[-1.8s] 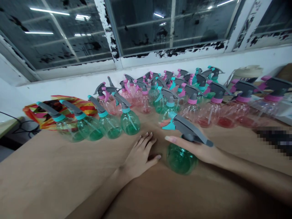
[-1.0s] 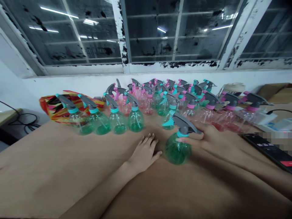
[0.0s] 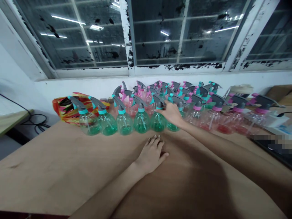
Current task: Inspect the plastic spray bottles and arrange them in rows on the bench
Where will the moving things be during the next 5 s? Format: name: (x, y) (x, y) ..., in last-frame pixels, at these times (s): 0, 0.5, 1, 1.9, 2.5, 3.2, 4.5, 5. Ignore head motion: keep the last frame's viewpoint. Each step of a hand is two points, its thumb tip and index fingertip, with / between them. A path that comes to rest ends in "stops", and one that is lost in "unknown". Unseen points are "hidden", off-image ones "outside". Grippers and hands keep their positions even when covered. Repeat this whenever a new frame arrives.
green spray bottle with teal collar: (172, 122) (172, 122) (175, 116) (197, 138) (193, 135) stops
right hand: (156, 110)/(161, 107) (178, 120)/(180, 118) (172, 115)/(179, 110) (200, 140)/(194, 114) (185, 125)/(177, 120) (185, 125)/(179, 120) (186, 124)/(181, 121) unknown

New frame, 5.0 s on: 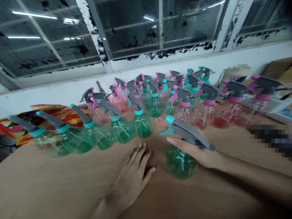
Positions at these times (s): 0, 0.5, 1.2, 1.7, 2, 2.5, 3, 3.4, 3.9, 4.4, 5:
green spray bottle with teal collar: (181, 154) (181, 154) (181, 153) (181, 153) (183, 154) (182, 152) (182, 151) (181, 142) (183, 148) (180, 149) (176, 148)

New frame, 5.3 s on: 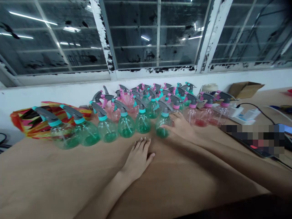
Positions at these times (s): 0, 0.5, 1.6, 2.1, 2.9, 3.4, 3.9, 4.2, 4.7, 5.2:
green spray bottle with teal collar: (164, 122) (159, 116) (161, 114) stops
pink spray bottle with grey head: (176, 111) (176, 111) (179, 118) (197, 143) (188, 139) (182, 136) (181, 135) stops
right hand: (161, 125)/(166, 118) (157, 119)/(159, 111) (175, 118)/(182, 115) (196, 144)/(193, 123) unknown

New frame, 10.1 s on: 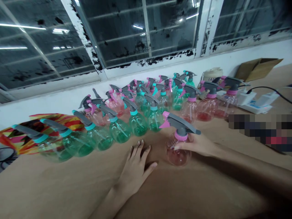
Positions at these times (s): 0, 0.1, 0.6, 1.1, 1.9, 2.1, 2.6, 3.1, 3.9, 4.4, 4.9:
pink spray bottle with grey head: hidden (178, 146) (182, 132) (176, 116) (173, 111) stops
pink spray bottle with grey head: (190, 108) (190, 108) (190, 108) (190, 108) (190, 108) (191, 106) (202, 124) (184, 153) (174, 149) (170, 143) (170, 141)

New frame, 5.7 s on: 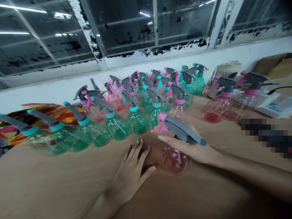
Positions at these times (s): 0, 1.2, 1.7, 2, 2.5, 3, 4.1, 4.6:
right hand: (162, 139)/(158, 134) (171, 141)/(176, 142) (175, 143)/(174, 143) (170, 142)/(172, 142) (169, 140)/(169, 139) (166, 139)/(166, 137) (165, 140)/(160, 132) (164, 140)/(160, 138)

